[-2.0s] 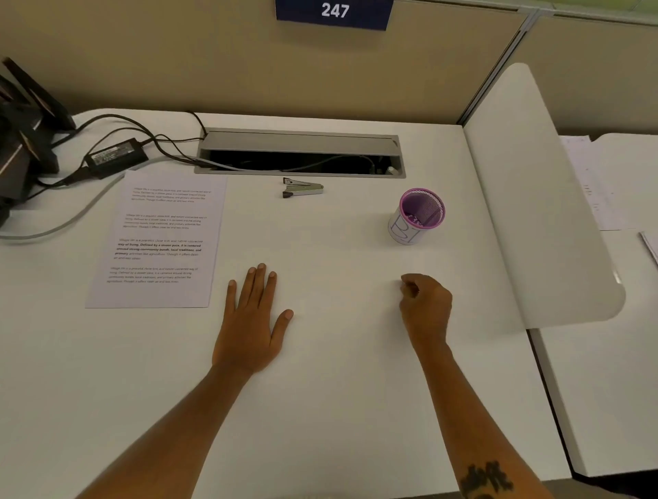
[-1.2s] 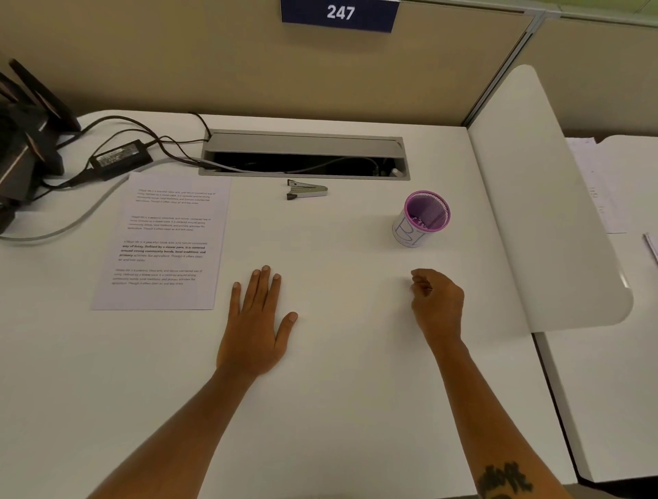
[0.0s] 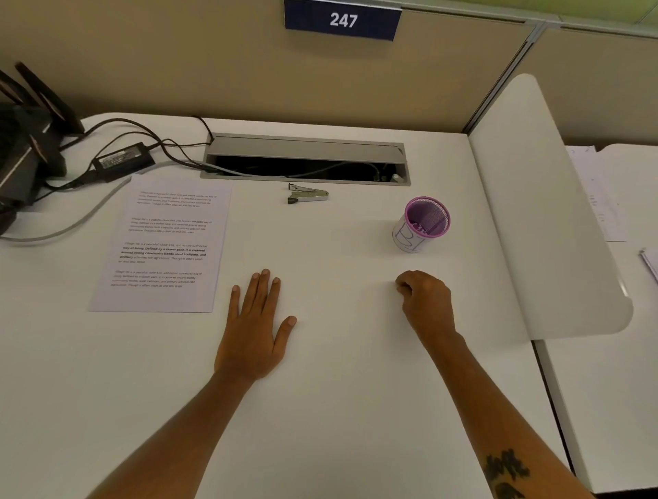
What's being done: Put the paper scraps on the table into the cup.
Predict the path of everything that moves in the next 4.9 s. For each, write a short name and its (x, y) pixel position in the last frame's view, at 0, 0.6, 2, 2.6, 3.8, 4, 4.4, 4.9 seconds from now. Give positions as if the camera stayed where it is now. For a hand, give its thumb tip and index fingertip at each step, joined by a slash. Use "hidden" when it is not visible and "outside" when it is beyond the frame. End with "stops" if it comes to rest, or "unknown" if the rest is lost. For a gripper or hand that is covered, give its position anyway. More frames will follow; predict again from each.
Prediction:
small white paper scrap: (397, 284) (414, 277) hidden hidden hidden hidden hidden hidden
right hand: (410, 290)/(403, 291) (421, 289)/(416, 280) (436, 258)/(435, 253) (388, 298)/(414, 278) (405, 305)/(412, 290) (402, 298)/(406, 290) (399, 288)/(403, 287) (405, 287)/(401, 290)

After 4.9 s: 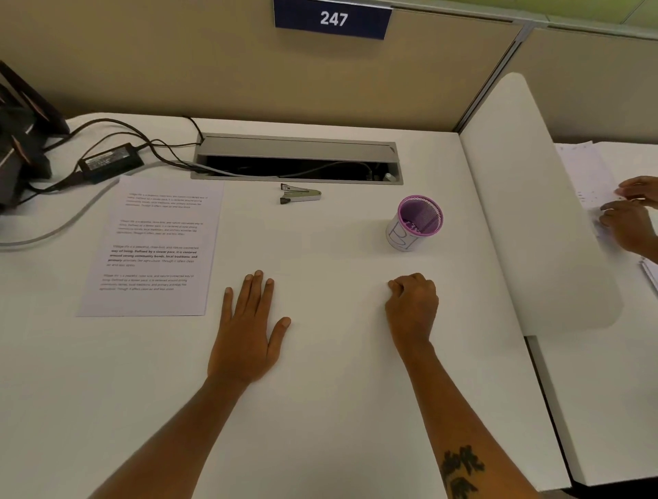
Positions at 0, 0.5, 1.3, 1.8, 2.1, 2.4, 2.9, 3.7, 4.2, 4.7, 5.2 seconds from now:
tiny white paper scrap: (391, 282) (403, 257) (424, 211) hidden hidden hidden hidden hidden hidden hidden hidden
right hand: (400, 286)/(396, 289) (404, 286)/(398, 287) (434, 209)/(433, 216) (429, 231)/(429, 230) (407, 292)/(403, 293) (399, 288)/(399, 289) (405, 300)/(398, 295) (424, 275)/(416, 280) (403, 295)/(398, 294) (399, 294)/(400, 292) (404, 299)/(399, 298)

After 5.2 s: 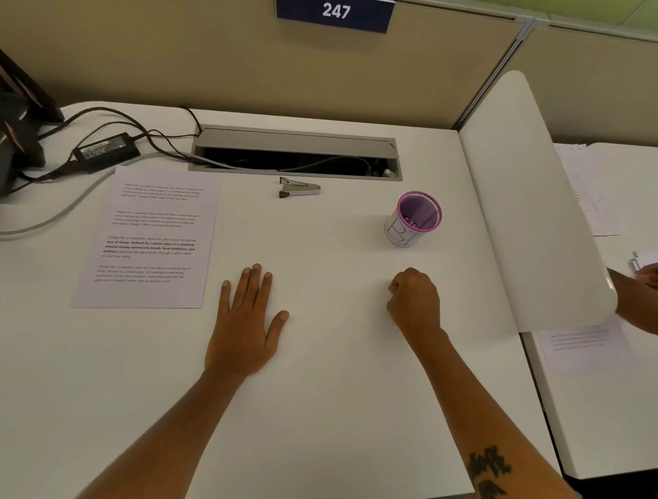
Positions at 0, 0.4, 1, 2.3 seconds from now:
right hand: (402, 295)/(397, 293) (392, 299)/(395, 287) (401, 288)/(406, 295) (434, 205)/(444, 209)

